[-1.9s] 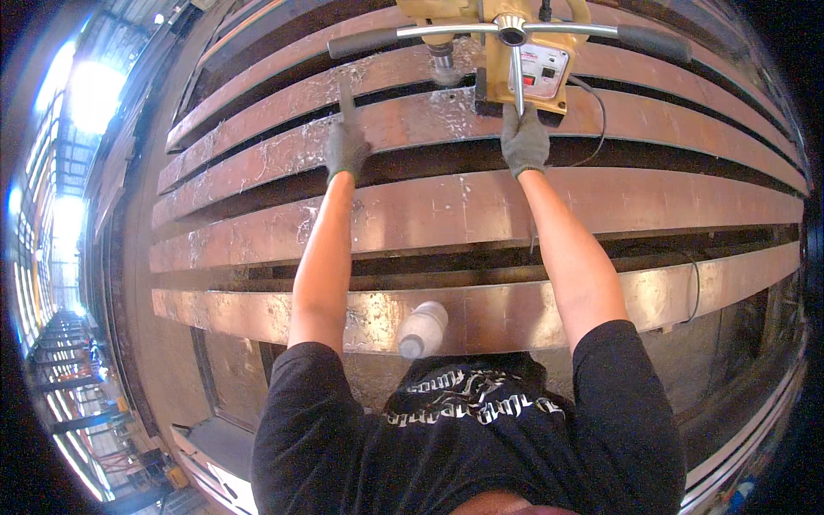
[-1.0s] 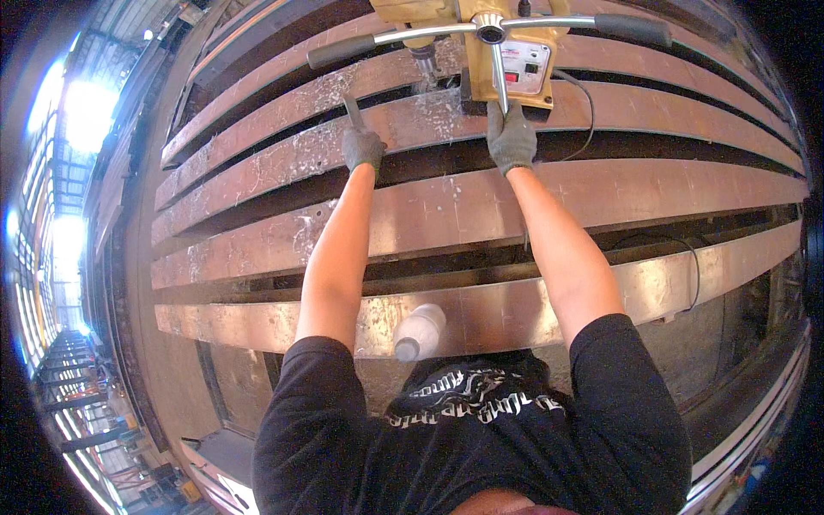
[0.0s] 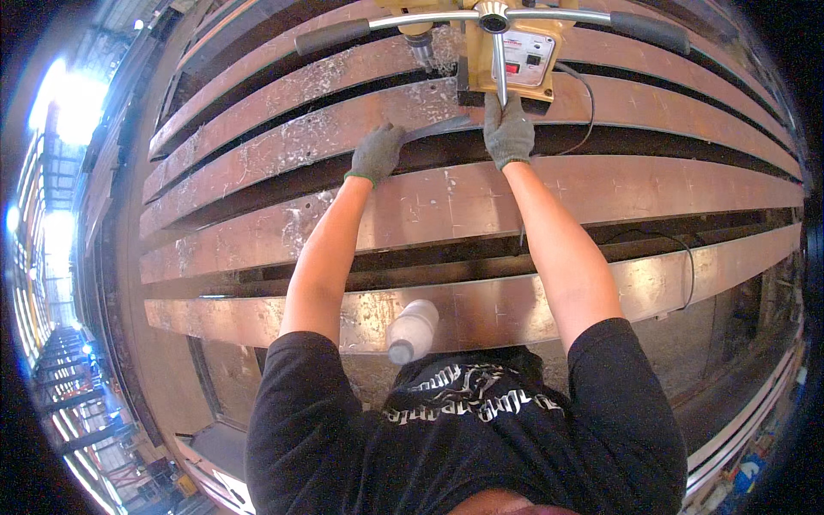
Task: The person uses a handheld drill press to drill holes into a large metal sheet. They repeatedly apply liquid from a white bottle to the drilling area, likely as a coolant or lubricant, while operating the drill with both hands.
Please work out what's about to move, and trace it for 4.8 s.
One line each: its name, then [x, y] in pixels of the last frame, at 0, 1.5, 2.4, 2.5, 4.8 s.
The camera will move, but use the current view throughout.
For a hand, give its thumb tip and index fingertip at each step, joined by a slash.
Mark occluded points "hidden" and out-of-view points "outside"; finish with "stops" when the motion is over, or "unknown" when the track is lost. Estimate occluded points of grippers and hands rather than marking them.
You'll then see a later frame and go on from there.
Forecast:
yellow magnetic drill press: [491, 33] [483, 31] [501, 73] [501, 74] [512, 80]
flat metal strip: [427, 130] [351, 188] [358, 218] stops
left hand: [398, 141]/[399, 135] [350, 205]/[343, 203] [321, 89]/[279, 63] [353, 64]/[307, 32] outside
right hand: [488, 96]/[502, 100] [513, 97]/[525, 97] [607, 103]/[604, 88] [609, 105]/[606, 90] [544, 125]/[556, 127]

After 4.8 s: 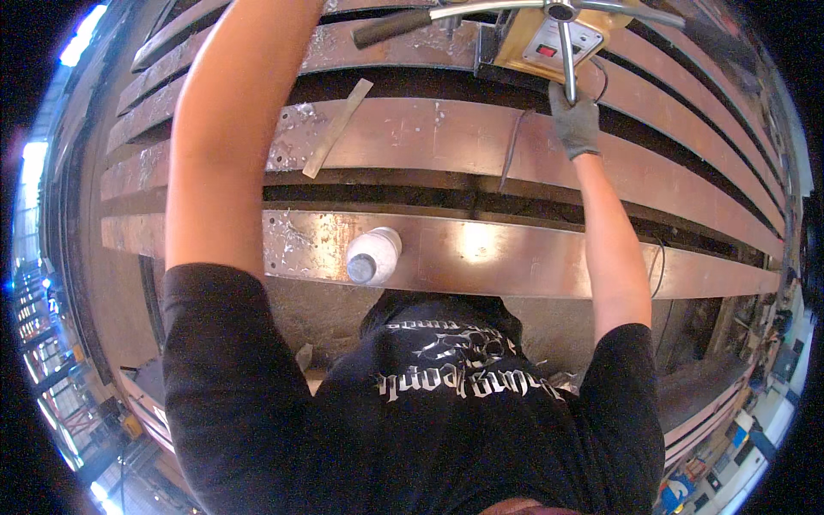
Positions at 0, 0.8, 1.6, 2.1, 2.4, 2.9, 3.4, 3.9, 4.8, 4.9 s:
yellow magnetic drill press: [538, 28] [541, 42] [531, 39] [525, 49] [526, 57] [525, 37] [528, 29] [522, 29] [533, 34] [528, 36]
right hand: [552, 85]/[562, 93] [651, 76]/[667, 69] [524, 95]/[537, 97] [612, 101]/[623, 88] [628, 97]/[638, 87] [632, 100]/[644, 85] [541, 68]/[570, 45] [548, 54]/[563, 43] outside outside

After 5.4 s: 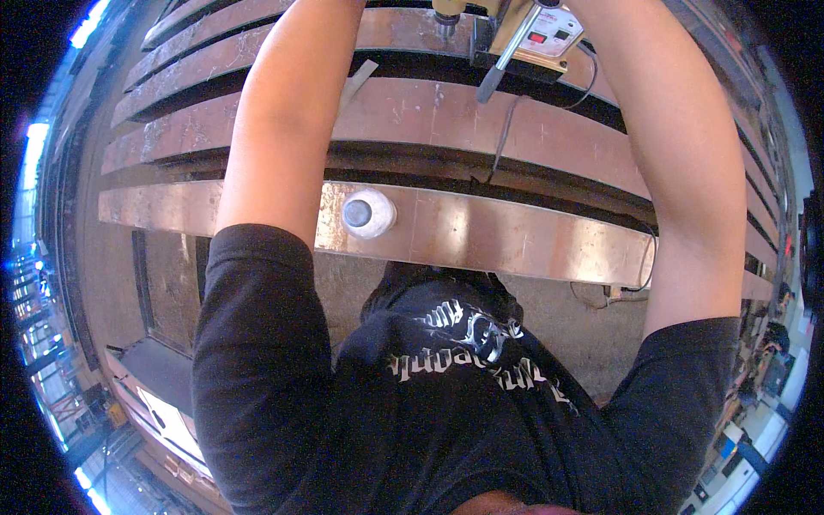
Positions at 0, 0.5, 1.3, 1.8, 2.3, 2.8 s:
yellow magnetic drill press: [518, 26] [519, 26] [521, 21] [504, 11] outside [431, 3]
white plastic bottle: [368, 214] [368, 214] [368, 214] [380, 187] [436, 157] [428, 158]
left hand: outside outside [317, 193]/[309, 168] [407, 207]/[370, 169] [454, 146]/[459, 149] [449, 130]/[463, 149]

